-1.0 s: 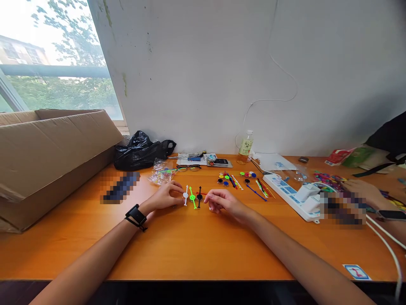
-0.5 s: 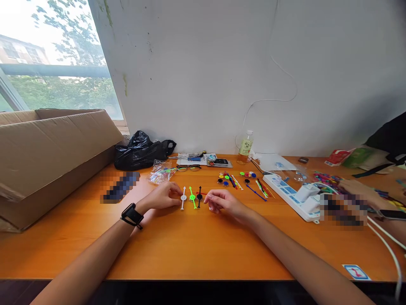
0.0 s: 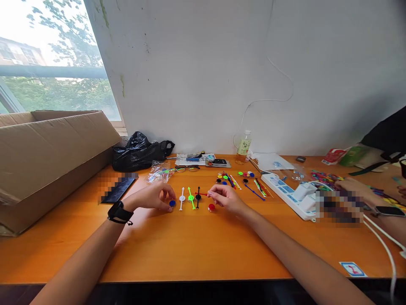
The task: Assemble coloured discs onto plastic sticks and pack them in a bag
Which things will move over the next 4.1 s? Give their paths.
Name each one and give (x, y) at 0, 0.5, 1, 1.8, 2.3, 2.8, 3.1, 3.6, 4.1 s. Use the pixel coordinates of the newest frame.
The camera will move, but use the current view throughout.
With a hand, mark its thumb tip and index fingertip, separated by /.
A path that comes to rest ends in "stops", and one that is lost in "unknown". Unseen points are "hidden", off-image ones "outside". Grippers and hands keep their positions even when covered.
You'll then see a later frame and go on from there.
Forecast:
blue disc: (173, 203) (168, 195) (166, 199) stops
yellow plastic stick: hidden (219, 201) (215, 195) (214, 196) (216, 197) (210, 188) (207, 197) (206, 195) (197, 214)
yellow disc: hidden hidden hidden (203, 226) (203, 234) (202, 233) (202, 233) (202, 228) (196, 231)
left hand: (171, 210)/(175, 202) (170, 199)/(169, 197) (162, 206)/(165, 200) (208, 233)/(206, 230) (210, 233)/(204, 230) (201, 205)/(202, 202) (201, 206)/(201, 205) (203, 236)/(203, 230) (205, 224)/(189, 224)
right hand: (207, 193)/(210, 198) (211, 188)/(215, 194) (216, 193)/(219, 194) (217, 198)/(220, 199) (221, 199)/(221, 200) (211, 188)/(215, 192) (208, 196)/(211, 201) (208, 197)/(210, 199) (205, 219)/(204, 217)

